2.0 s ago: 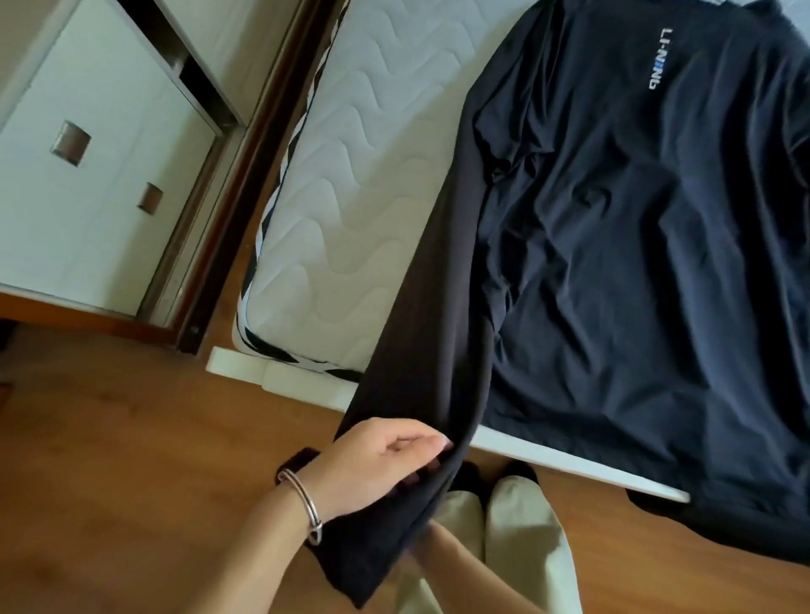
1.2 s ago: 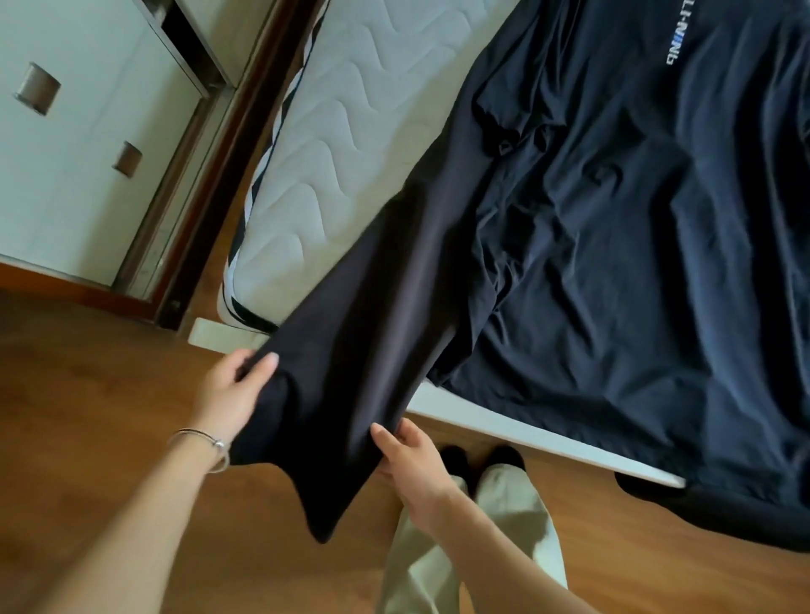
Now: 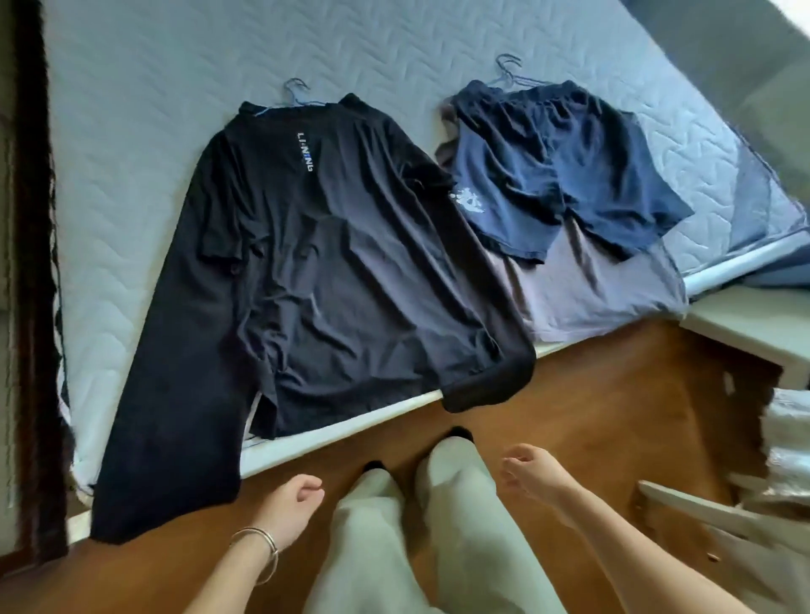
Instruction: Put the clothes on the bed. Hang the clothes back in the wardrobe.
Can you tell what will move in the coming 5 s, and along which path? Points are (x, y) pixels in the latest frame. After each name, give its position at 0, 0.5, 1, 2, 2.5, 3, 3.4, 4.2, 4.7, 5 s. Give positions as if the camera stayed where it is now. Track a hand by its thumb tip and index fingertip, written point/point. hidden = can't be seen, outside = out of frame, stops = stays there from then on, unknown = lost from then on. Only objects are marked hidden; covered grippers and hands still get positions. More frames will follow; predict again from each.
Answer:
navy shorts on a purple hanger: (557, 165) (557, 165) (557, 165) (557, 165) (557, 165) (543, 148) (604, 113) outside outside hidden
left hand: (320, 493)/(324, 487) (432, 406)/(435, 408) (552, 346)/(555, 344) (539, 149)/(522, 139) (512, 139)/(497, 123) (517, 129)/(503, 119) (585, 46)/(593, 36) outside unknown
right hand: (505, 461)/(499, 459) (649, 438)/(637, 439) (735, 317)/(721, 318) (603, 122)/(593, 131) (528, 82)/(521, 74) (546, 48)/(540, 53) outside unknown

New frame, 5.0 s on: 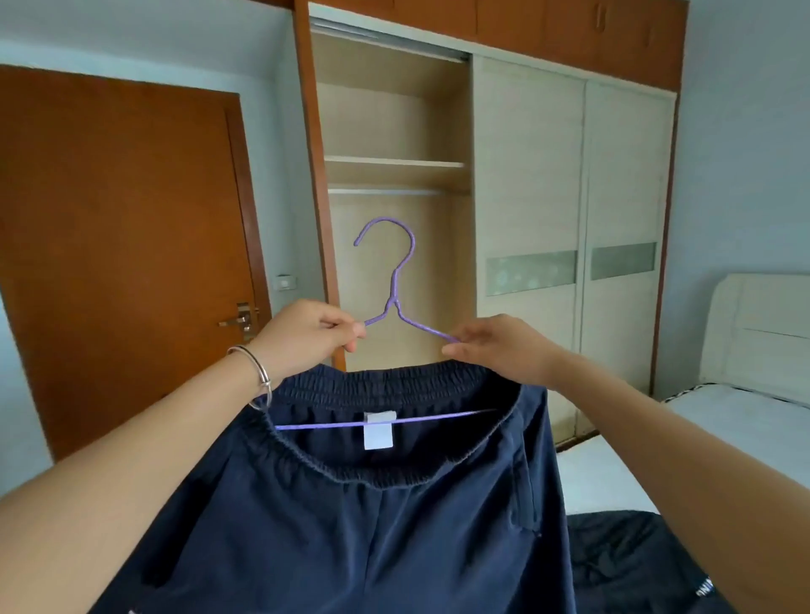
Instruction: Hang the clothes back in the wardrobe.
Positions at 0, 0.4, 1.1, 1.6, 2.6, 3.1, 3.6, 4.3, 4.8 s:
navy shorts on a purple hanger: (373, 525) (312, 472) (343, 384) (347, 354) (408, 313) (405, 270) (367, 258) (345, 261) (355, 273)
left hand: (368, 320)/(369, 344) (276, 309)/(287, 320) (321, 279)/(325, 283) (340, 284)/(343, 293) (404, 260)/(403, 260) (395, 227)/(397, 226) (356, 205)/(356, 207) (344, 208)/(349, 218) (348, 248)/(352, 248)
right hand: (441, 347)/(441, 349) (349, 316)/(356, 327) (329, 266)/(332, 276) (346, 279)/(348, 283) (431, 261)/(436, 265) (402, 235)/(403, 229) (373, 220)/(374, 227) (351, 218)/(354, 222) (356, 247)/(355, 238)

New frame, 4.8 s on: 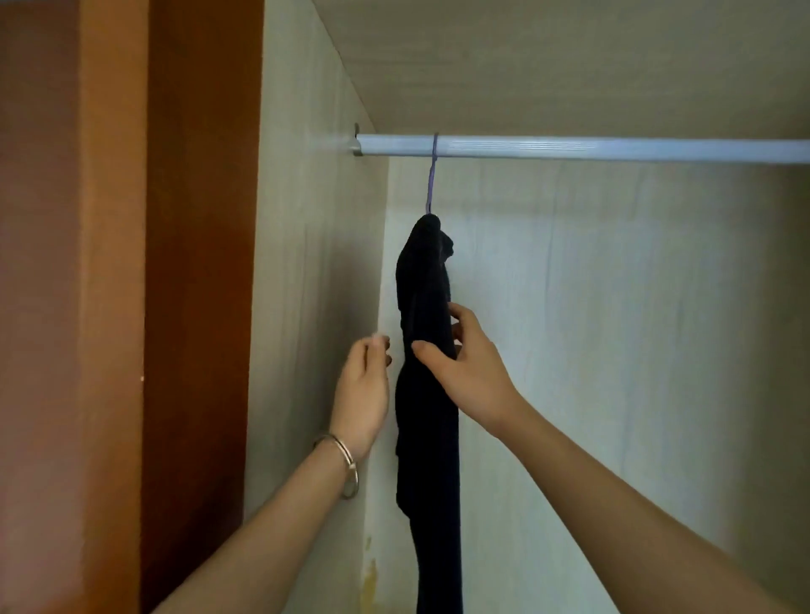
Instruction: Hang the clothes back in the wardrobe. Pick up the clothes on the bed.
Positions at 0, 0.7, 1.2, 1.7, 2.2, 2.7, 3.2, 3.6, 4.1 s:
navy shorts on a purple hanger: (428, 418) (395, 399) outside hidden hidden hidden hidden hidden hidden
left hand: (385, 334)/(404, 337) outside unknown
right hand: (410, 337)/(432, 296) outside outside outside outside unknown

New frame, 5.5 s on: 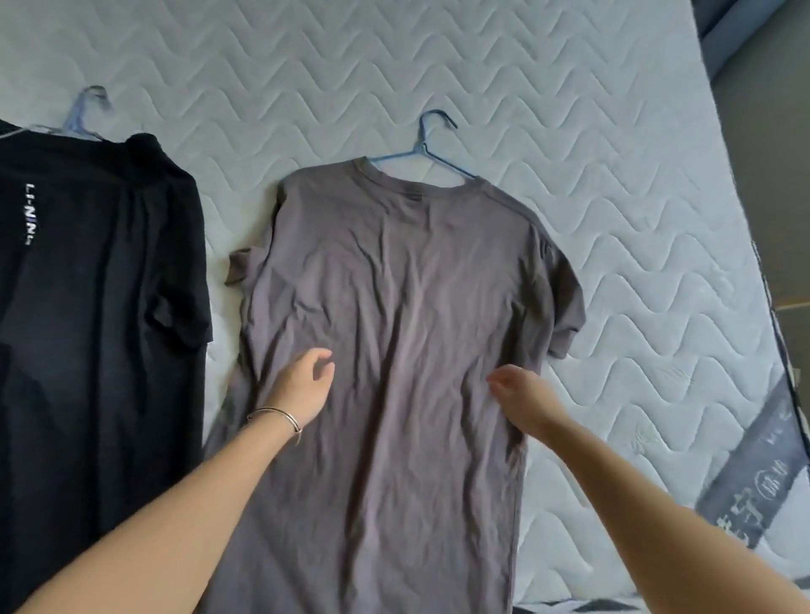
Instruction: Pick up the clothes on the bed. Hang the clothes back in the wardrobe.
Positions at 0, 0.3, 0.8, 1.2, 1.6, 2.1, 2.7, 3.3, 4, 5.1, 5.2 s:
gray T-shirt on a blue hanger: (392, 380) (392, 380) (405, 296) (401, 318) (338, 405) hidden hidden hidden hidden hidden hidden
left hand: (328, 368)/(327, 359) (369, 254)/(359, 235) (365, 263)/(358, 238) (369, 252)/(363, 236) (282, 167)/(318, 177) unknown
right hand: (493, 382)/(484, 386) (452, 227)/(450, 216) (426, 158)/(436, 169) (417, 195)/(429, 223) (341, 176)/(317, 255) unknown

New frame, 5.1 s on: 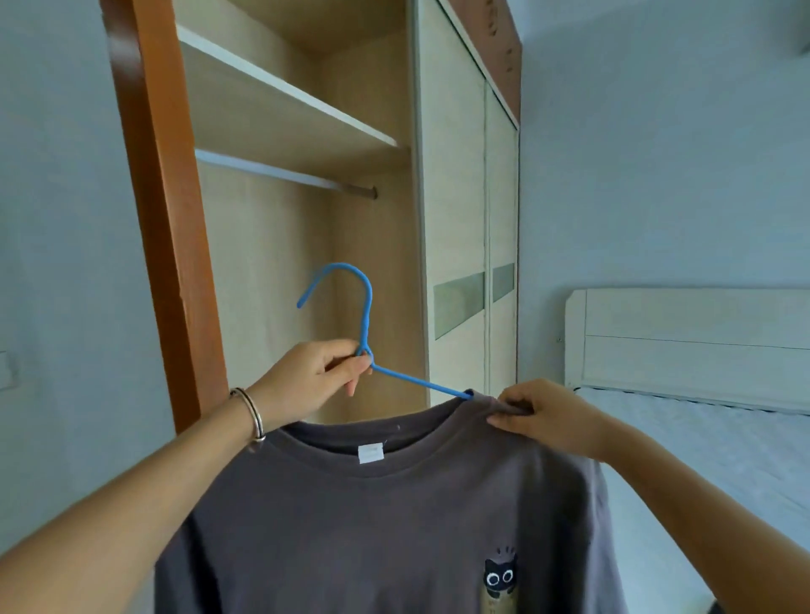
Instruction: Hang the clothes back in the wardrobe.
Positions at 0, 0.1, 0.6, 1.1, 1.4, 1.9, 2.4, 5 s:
gray T-shirt on a blue hanger: (386, 532) (396, 527) (433, 473) (466, 440) (460, 418) (392, 365) (307, 320) (358, 432)
left hand: (368, 352)/(352, 387) (382, 346)/(368, 379) (353, 308)/(362, 324) (388, 333)/(373, 350) (402, 314)/(388, 326) (349, 278)/(342, 291) (288, 240)/(279, 237) unknown
right hand: (485, 414)/(512, 433) (489, 405)/(514, 419) (473, 344)/(469, 356) (489, 329)/(476, 338) (476, 313)/(469, 319) (423, 289)/(437, 303) (341, 253)/(340, 263) unknown

